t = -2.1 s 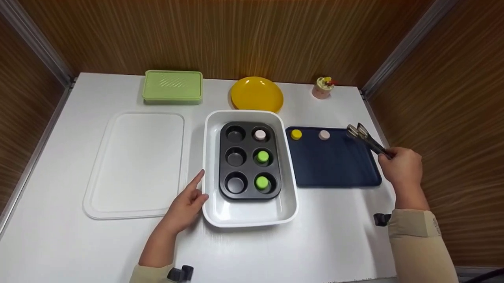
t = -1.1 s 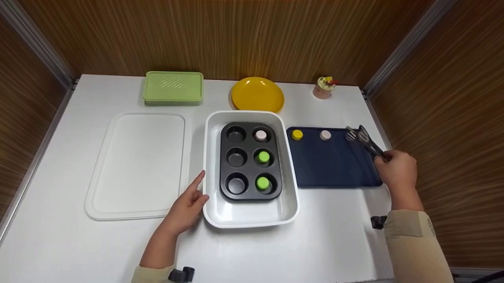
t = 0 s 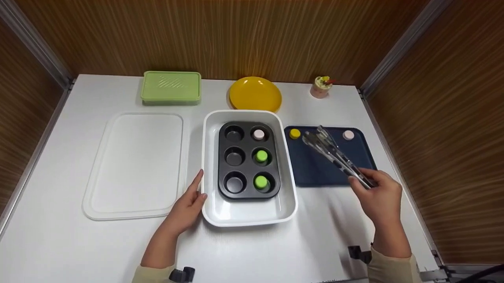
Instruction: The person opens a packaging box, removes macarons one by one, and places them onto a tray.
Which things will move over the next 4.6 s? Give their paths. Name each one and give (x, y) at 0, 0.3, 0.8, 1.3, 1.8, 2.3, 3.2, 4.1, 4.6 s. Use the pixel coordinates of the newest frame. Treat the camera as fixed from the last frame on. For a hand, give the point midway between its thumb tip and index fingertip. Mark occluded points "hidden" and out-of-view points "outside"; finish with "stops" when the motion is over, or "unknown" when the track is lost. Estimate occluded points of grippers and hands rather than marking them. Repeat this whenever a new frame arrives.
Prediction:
metal tongs with black tips: (339, 159) (324, 166) (305, 186) (294, 191) (291, 192) (289, 192) (295, 190) (325, 179) (330, 181)
green macaron: (261, 182) (261, 182) (261, 182) (261, 182) (261, 182) (261, 181) (266, 174) (295, 156) (303, 160)
right hand: (358, 172) (345, 180) (326, 194) (316, 199) (313, 200) (311, 201) (317, 199) (345, 192) (350, 193)

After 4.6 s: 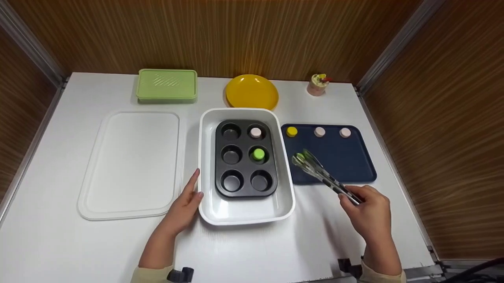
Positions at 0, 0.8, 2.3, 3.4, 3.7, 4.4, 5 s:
metal tongs with black tips: (327, 178) (324, 184) (325, 174) (285, 166) (283, 166) stops
green macaron: (300, 158) (298, 168) stops
right hand: (347, 190) (344, 195) (344, 187) (306, 177) (301, 175) (297, 173) (295, 173)

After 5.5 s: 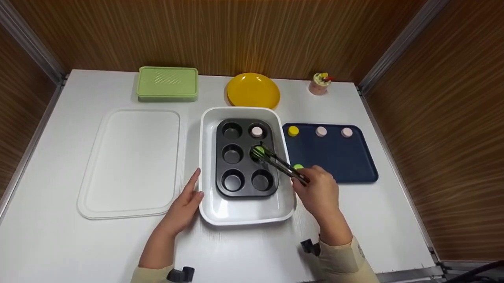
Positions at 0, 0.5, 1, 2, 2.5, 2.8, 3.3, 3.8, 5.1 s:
metal tongs with black tips: (282, 164) (286, 166) (295, 167) (342, 177) (353, 187) (355, 189) (355, 191) (356, 191) (293, 149)
green macaron: (259, 151) (262, 150) (268, 151) (318, 154) (329, 164) (332, 168) stops
right hand: (299, 174) (305, 177) (316, 180) (361, 190) (370, 199) (372, 202) (373, 203) (372, 202) (313, 161)

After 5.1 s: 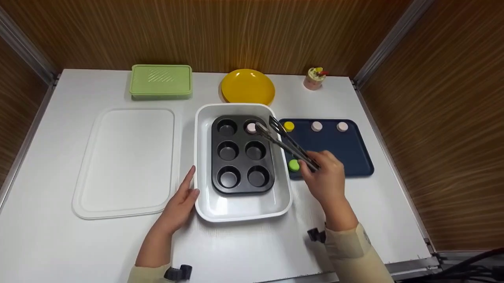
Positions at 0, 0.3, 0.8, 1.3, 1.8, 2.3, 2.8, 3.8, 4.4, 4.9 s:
metal tongs with black tips: (288, 144) (278, 135) (273, 135) (270, 135) (271, 135) (276, 135) (288, 136) (354, 138) (378, 159) (377, 176)
pink macaron: (251, 127) (251, 127) (251, 127) (252, 127) (253, 126) (256, 123) (265, 122) (330, 117) (358, 139) (358, 158)
right hand: (308, 156) (295, 144) (287, 141) (284, 141) (285, 142) (292, 142) (306, 146) (372, 150) (396, 172) (393, 187)

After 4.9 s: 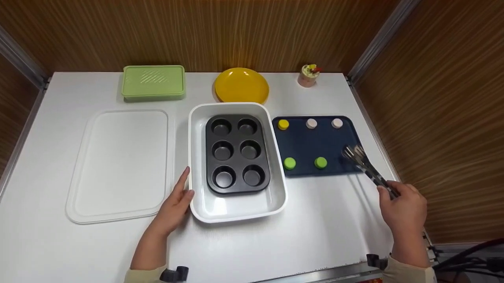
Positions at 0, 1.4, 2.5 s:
metal tongs with black tips: (372, 171) (373, 156) (361, 160)
right hand: (388, 182) (387, 167) (372, 173)

